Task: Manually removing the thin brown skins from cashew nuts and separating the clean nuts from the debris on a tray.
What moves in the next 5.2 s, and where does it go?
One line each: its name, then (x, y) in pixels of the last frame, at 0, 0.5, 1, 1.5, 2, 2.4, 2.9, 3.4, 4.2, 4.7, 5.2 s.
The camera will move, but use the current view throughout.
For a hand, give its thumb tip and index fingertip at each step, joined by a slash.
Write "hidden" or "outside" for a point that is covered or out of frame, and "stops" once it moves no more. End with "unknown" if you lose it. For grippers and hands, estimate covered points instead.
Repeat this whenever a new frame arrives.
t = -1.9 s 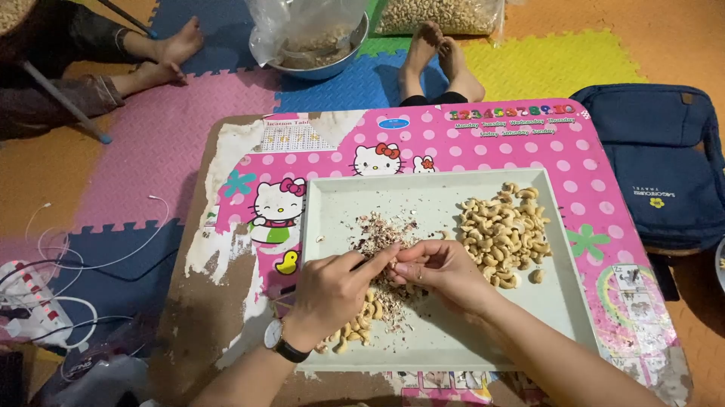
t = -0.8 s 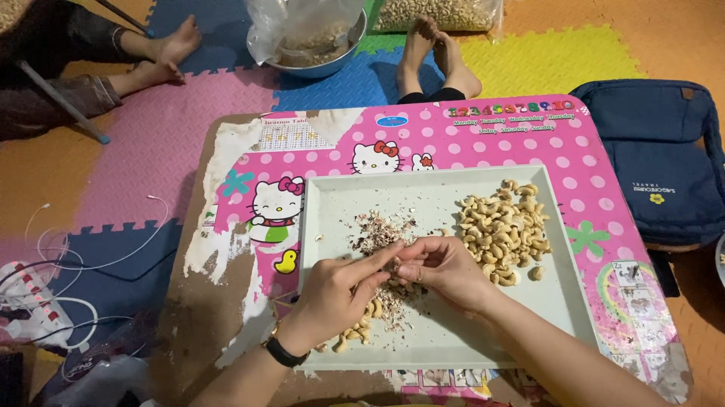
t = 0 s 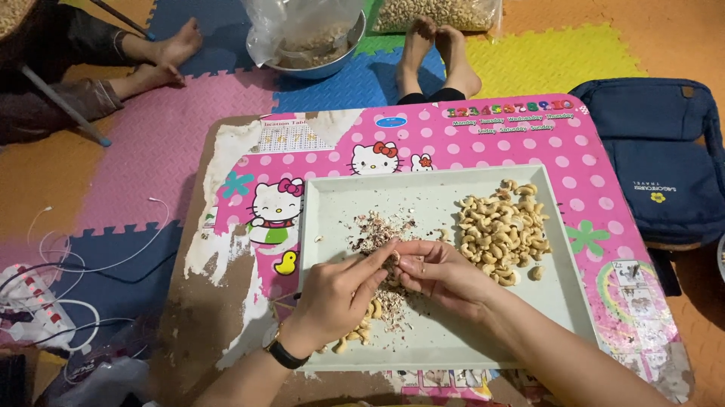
left hand: (380, 273)/(395, 241) (377, 268)/(396, 242) (380, 270)/(396, 243) (376, 266)/(399, 244) (367, 271)/(393, 245) (378, 269)/(395, 240) (366, 268)/(396, 241) (372, 265)/(388, 232) (380, 272)/(397, 237) (377, 276)/(400, 239) (372, 272)/(400, 239)

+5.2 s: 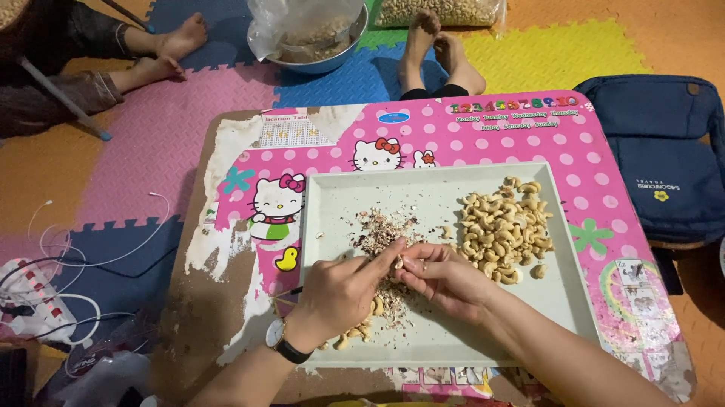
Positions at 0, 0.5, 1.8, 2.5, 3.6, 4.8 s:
left hand: (374, 270)/(403, 237) (377, 268)/(397, 232) (367, 264)/(399, 234) (375, 264)/(399, 232) (364, 257)/(398, 230) (373, 271)/(402, 237)

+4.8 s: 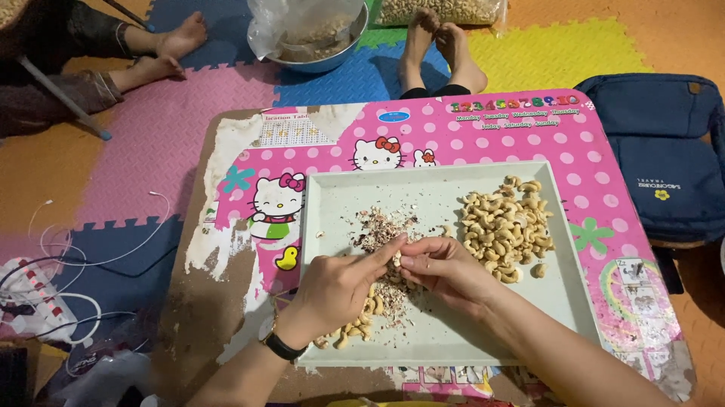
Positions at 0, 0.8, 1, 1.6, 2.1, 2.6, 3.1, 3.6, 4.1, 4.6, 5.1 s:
small dark peeling knife: hidden hidden (361, 265) (360, 266) (359, 266) (360, 264) (350, 279) (350, 279) (350, 279) (349, 251) (328, 231)
cashew nut: (398, 259) (399, 257) (398, 259) (403, 251) (399, 255) (398, 257) (396, 264) (397, 259) (396, 262) (511, 306) (511, 306)
left hand: (373, 269)/(402, 235) (379, 269)/(404, 230) (379, 264)/(399, 230) (382, 269)/(401, 233) (381, 267)/(400, 233) (370, 265)/(400, 236) (374, 273)/(401, 250) (378, 267)/(397, 238) (372, 269)/(397, 249) (363, 254)/(361, 253) (336, 225)/(340, 232)
right hand: (410, 263)/(406, 252) (409, 263)/(405, 251) (409, 262)/(406, 251) (409, 257)/(397, 243) (407, 260)/(398, 251) (406, 261)/(400, 255) (405, 271)/(399, 261) (404, 266)/(398, 259) (403, 271)/(397, 260) (458, 242)/(453, 228) (393, 268)/(384, 265)

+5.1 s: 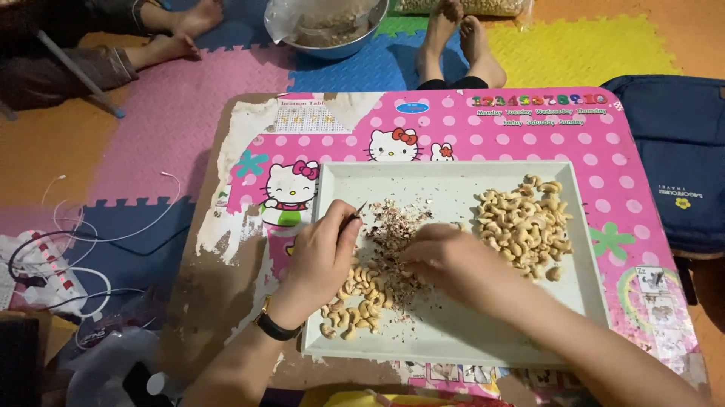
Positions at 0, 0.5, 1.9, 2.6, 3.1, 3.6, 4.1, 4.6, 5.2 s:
small dark peeling knife: (348, 223) (349, 240) hidden hidden hidden (366, 269) (365, 264) (366, 274) hidden
left hand: (356, 217)/(359, 224) (364, 230)/(372, 235) (394, 256)/(415, 233) (393, 259)/(414, 231) (379, 252)/(413, 233) (394, 259)/(412, 225) (391, 259)/(407, 221) (390, 261)/(411, 226) (387, 257)/(409, 230)
right hand: (410, 264)/(401, 260) (379, 270)/(367, 274) (422, 249)/(411, 241) (422, 249)/(409, 239) (422, 247)/(412, 239) (421, 247)/(409, 237) (419, 250)/(409, 240) stops

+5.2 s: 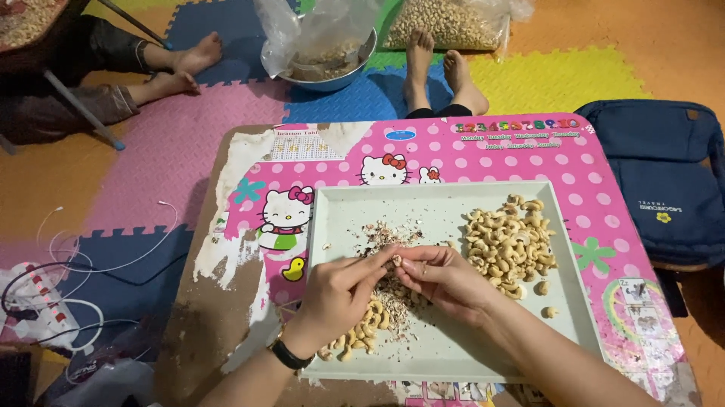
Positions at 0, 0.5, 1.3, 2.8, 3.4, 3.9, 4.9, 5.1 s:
small dark peeling knife: hidden hidden (355, 284) hidden hidden (364, 270) hidden hidden

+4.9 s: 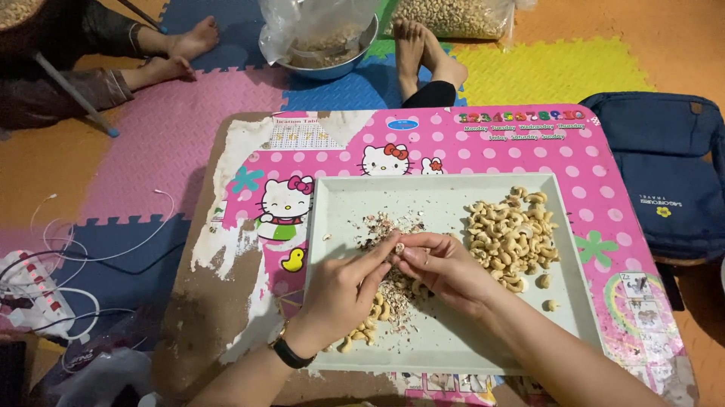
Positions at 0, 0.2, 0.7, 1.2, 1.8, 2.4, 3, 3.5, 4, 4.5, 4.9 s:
small dark peeling knife: hidden hidden (363, 265) (364, 263) (363, 263) (362, 264) (361, 259) (360, 255) (362, 253) (359, 272) (360, 282)
cashew nut: (399, 248) (399, 250) (400, 249) (398, 250) (396, 250) (400, 251) (399, 252) (461, 223) stops
cashew nut: hidden hidden hidden hidden hidden hidden hidden (416, 286) (410, 272) (404, 258) (410, 247)
left hand: (381, 264)/(399, 232) (382, 264)/(400, 232) (382, 260)/(402, 233) (368, 260)/(399, 230) (378, 262)/(397, 231) (367, 262)/(398, 236) (376, 260)/(394, 233) (369, 255)/(363, 253) (374, 254)/(369, 255) (380, 264)/(392, 243) (386, 269)/(404, 238)
right hand: (410, 255)/(399, 243) (409, 258)/(404, 247) (407, 262)/(405, 252) (406, 258)/(403, 250) (407, 257)/(396, 246) (410, 257)/(403, 250) (407, 257)/(398, 244) (519, 256)/(505, 240) (417, 273)/(405, 269) (412, 271)/(404, 256) (417, 255)/(409, 243)

